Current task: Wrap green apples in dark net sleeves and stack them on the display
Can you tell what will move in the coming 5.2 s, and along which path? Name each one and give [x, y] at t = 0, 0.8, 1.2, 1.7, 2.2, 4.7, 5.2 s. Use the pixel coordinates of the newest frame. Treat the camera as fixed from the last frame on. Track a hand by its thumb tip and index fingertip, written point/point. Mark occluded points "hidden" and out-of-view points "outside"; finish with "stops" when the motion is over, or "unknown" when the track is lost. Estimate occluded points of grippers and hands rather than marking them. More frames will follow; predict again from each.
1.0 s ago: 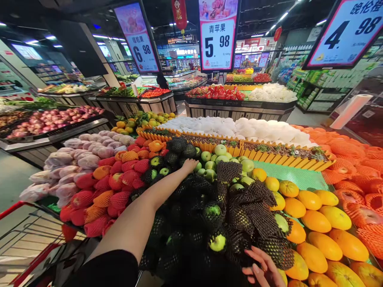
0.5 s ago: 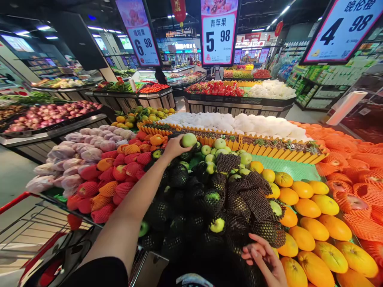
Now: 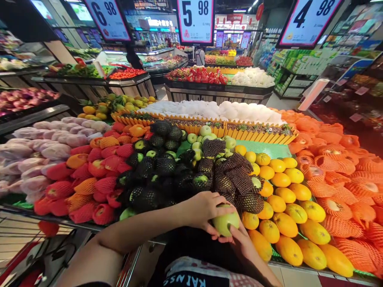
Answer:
green apple: [226, 221] hidden hidden [209, 252] [190, 227] [133, 251] [147, 236]
dark foam net sleeve: hidden [206, 181] [209, 219] [186, 223] [158, 241] [128, 255] [142, 240]
left hand: [220, 233]/[233, 206] [207, 189]/[206, 184] [203, 222]/[205, 214] [183, 218]/[181, 216] [171, 224]/[179, 221] [136, 223]/[144, 234] [127, 237]/[147, 206]

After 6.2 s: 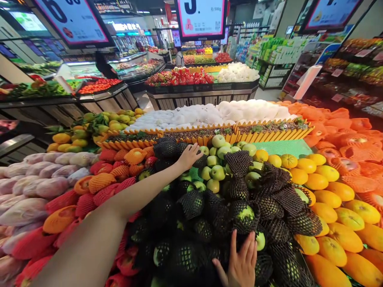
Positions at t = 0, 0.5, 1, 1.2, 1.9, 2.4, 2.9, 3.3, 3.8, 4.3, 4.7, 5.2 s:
green apple: hidden hidden [188, 178] [186, 176] [180, 166] [197, 219] [218, 244] [224, 253] [225, 257] [223, 264] stops
dark foam net sleeve: hidden hidden hidden hidden hidden outside outside outside [349, 276] hidden hidden hidden
left hand: [194, 162]/[204, 154] [197, 168]/[207, 160] [178, 179]/[192, 178] [179, 178]/[190, 179] [176, 175]/[183, 160] [202, 233]/[194, 203] [223, 258]/[217, 229] [235, 271]/[223, 231] [236, 277]/[228, 240] outside/[246, 283] outside outside
right hand: [212, 254]/[235, 233] [212, 254]/[235, 232] [215, 251]/[234, 232] [215, 251]/[234, 232] [224, 261]/[241, 237] [293, 222]/[287, 210] [283, 207]/[280, 197] [277, 203]/[273, 192] [280, 195]/[280, 193] outside outside outside

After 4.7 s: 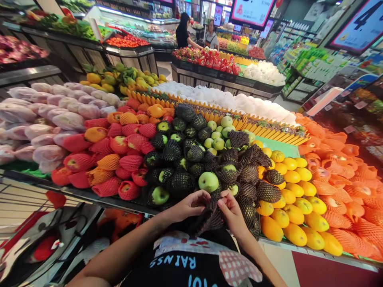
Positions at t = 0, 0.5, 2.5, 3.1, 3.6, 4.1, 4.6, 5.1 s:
green apple: [208, 183] [208, 183] [211, 207] [215, 206] [217, 213] [215, 213] [213, 203] [212, 195]
dark foam net sleeve: [209, 215] [208, 229] [200, 238] [204, 257] [209, 229] [208, 218] [205, 207] [204, 200]
left hand: [209, 212]/[211, 204] [201, 209]/[202, 205] [220, 190]/[219, 190] [215, 198]/[212, 192] [210, 191]/[219, 199] [209, 202]/[222, 206] [205, 189]/[220, 198] unknown
right hand: [219, 200]/[221, 200] [217, 215]/[213, 208] unknown

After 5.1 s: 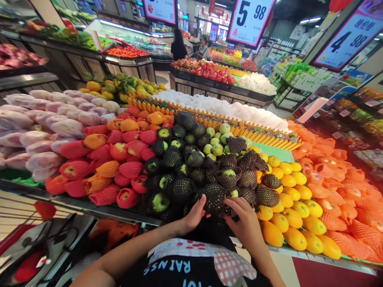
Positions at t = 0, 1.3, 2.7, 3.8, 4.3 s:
green apple: [214, 199] [215, 194] [217, 203] [220, 200] [217, 210]
dark foam net sleeve: [214, 200] [214, 195] [217, 204] [218, 200] [216, 212]
right hand: [227, 211]/[222, 203] [221, 201]/[221, 191] [229, 197]/[228, 188] [226, 203]/[225, 192] [231, 220]/[222, 193]

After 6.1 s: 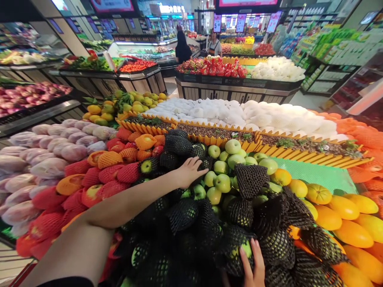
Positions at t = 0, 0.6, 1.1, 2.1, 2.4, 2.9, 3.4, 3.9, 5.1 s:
green apple: hidden hidden hidden [201, 184] [199, 185] [189, 181] [181, 184] [106, 240] [207, 283]
green apple in dark net: hidden hidden hidden hidden hidden [206, 205] [204, 204] [215, 205] [207, 242]
left hand: [190, 182]/[208, 173] [200, 195]/[203, 196] [198, 192]/[204, 192] [195, 198]/[206, 175] [193, 198]/[205, 176] [185, 192]/[195, 169] [175, 199]/[188, 171] [99, 273]/[111, 214] outside/[202, 266]
right hand: [229, 262]/[241, 250] [227, 265]/[238, 248] [228, 262]/[240, 248] [229, 264]/[241, 248] [231, 265]/[233, 239] [196, 212]/[205, 200] [190, 204]/[201, 205] [209, 217]/[215, 214] outside

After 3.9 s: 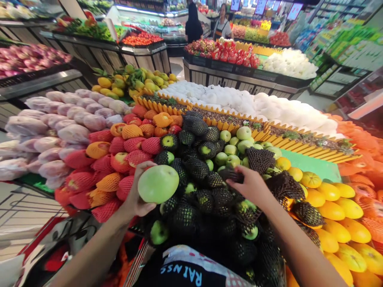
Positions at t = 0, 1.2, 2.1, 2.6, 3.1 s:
green apple: [158, 184] [223, 226] [224, 234] stops
dark foam net sleeve: hidden outside outside [232, 268] [230, 267]
green apple in dark net: [230, 175] [223, 198] stops
left hand: [159, 202]/[157, 168] [230, 239]/[220, 214] [225, 263]/[230, 252] [228, 250]/[228, 245] [224, 265]/[219, 262]
right hand: [228, 181]/[233, 180] outside [236, 275]/[240, 270] [230, 282]/[237, 270] [232, 279]/[250, 276]

